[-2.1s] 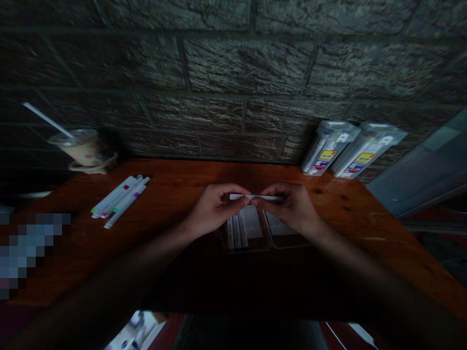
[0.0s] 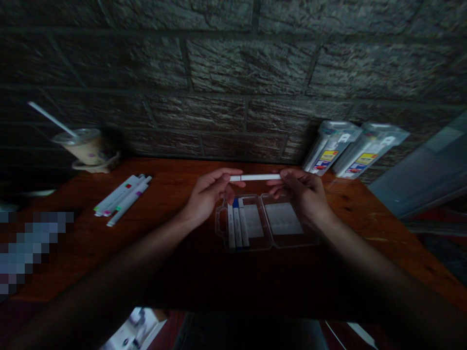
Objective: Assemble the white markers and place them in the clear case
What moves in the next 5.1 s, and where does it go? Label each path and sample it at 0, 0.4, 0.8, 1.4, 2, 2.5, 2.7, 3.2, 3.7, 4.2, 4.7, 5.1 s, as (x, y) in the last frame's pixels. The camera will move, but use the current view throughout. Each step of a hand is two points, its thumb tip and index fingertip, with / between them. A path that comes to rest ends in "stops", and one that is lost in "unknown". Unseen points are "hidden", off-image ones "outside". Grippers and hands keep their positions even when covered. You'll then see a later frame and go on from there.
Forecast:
white marker with thin dark ring: (256, 177) (260, 177) (261, 177) (258, 183) (256, 192) (258, 199) (258, 200) (256, 197) (250, 186) (248, 181) (254, 176) (258, 176)
left hand: (233, 175)/(243, 173) (239, 180)/(249, 170) (240, 180)/(249, 173) (243, 185)/(246, 180) (249, 194)/(246, 191) (254, 202)/(254, 199) (254, 203)/(255, 200) (253, 200)/(253, 196) (242, 185)/(242, 183) (236, 178)/(237, 177) (231, 174)/(242, 172) (235, 176)/(246, 169)
right hand: (279, 170)/(272, 174) (281, 168)/(279, 178) (282, 170)/(279, 176) (270, 181)/(269, 180) (259, 195)/(264, 193) (254, 206)/(258, 201) (254, 205)/(259, 202) (254, 202)/(257, 198) (262, 190)/(264, 188) (272, 180)/(267, 179) (277, 171)/(275, 178) (279, 169)/(278, 178)

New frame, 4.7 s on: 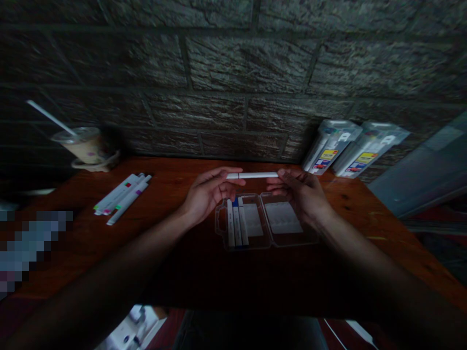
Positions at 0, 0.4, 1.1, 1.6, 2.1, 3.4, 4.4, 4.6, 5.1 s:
white marker with thin dark ring: (254, 175) (257, 175) (257, 181) (255, 188) (256, 196) (247, 180) (255, 175) stops
left hand: (231, 172)/(242, 171) (235, 175)/(246, 168) (240, 181)/(244, 178) (246, 191)/(244, 187) (252, 200)/(244, 197) (238, 180)/(238, 177) (233, 173)/(241, 172) (234, 175)/(245, 170) (239, 180)/(249, 170)
right hand: (277, 170)/(275, 177) (279, 168)/(278, 177) (272, 177)/(273, 179) (258, 192)/(265, 189) (254, 200)/(262, 199) (268, 181)/(266, 179) (279, 170)/(278, 177) (280, 169)/(280, 175) (276, 171)/(280, 173)

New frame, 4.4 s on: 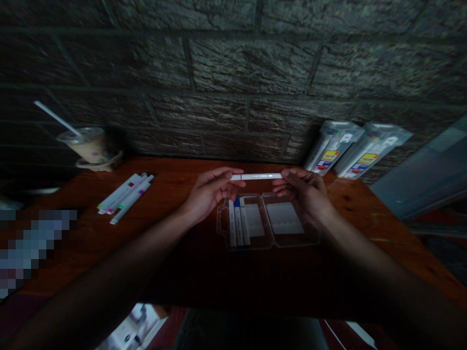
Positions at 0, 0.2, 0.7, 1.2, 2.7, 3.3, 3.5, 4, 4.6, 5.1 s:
white marker with thin dark ring: (257, 176) (259, 176) (260, 177) (260, 179) (258, 198) stops
left hand: (235, 173)/(243, 172) (236, 175)/(246, 170) (241, 180)/(251, 171) (240, 180)/(245, 176) (257, 202)/(256, 200) stops
right hand: (280, 170)/(279, 178) (282, 170)/(282, 176) (278, 172)/(281, 174) (279, 172)/(280, 177) (255, 204)/(260, 200) (255, 202)/(258, 201) stops

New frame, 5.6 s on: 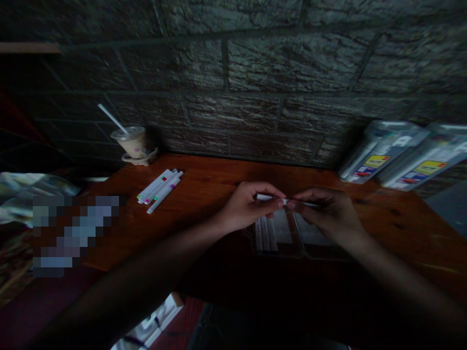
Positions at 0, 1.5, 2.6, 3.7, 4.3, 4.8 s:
white marker with thin dark ring: (285, 201) (286, 187) (293, 181) (295, 208) stops
left hand: (291, 205)/(291, 202) (276, 183)/(275, 183) (269, 180)/(273, 177) (280, 189)/(283, 189) (285, 194)/(288, 187) (286, 193)/(287, 184)
right hand: (290, 205)/(292, 203) (315, 187)/(312, 191) (320, 178)/(318, 185) (298, 202)/(291, 202) (292, 212)/(287, 202) (293, 210)/(288, 202)

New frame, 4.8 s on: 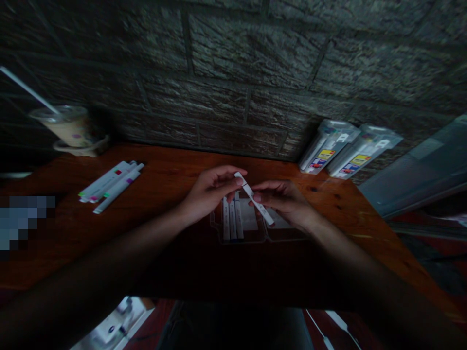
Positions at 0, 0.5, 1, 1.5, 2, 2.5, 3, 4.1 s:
white marker with thin dark ring: (254, 198) (249, 190) (258, 205) (258, 202) (258, 186) (258, 203) (257, 209) (254, 199)
left hand: (246, 182)/(249, 174) (255, 194)/(253, 188) (255, 206)/(266, 199) (255, 206)/(263, 196) (246, 186)/(248, 174) (251, 209)/(263, 195) (255, 211)/(261, 202) (233, 186)/(242, 182)
right hand: (253, 198)/(249, 191) (250, 201)/(246, 194) (252, 203)/(244, 195) (251, 205)/(245, 196) (253, 191)/(256, 165) (258, 187)/(255, 185) (251, 193)/(251, 198) (250, 196)/(252, 173)

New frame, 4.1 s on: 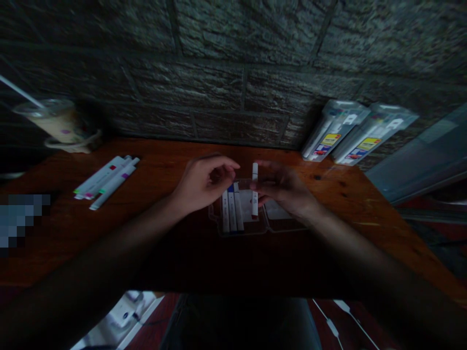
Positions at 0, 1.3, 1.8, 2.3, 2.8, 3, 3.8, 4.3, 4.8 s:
white marker with thin dark ring: (255, 190) (243, 198) (243, 199) (243, 198) (243, 197) (243, 197) (245, 207) stops
white marker with purple band: (113, 188) (113, 188) (113, 188) (113, 188) (113, 188) (113, 188) (113, 188) (131, 187) (148, 186)
left hand: (231, 176)/(241, 172) (251, 229)/(248, 230) (250, 229)/(246, 232) (251, 231)/(251, 226) (251, 234)/(252, 224) (255, 242)/(253, 223) (200, 167)/(207, 165) unknown
right hand: (249, 186)/(251, 163) (244, 197)/(237, 187) (244, 198)/(236, 188) (247, 199)/(237, 188) (253, 200)/(237, 190) (253, 199)/(239, 189) (259, 179)/(253, 179) stops

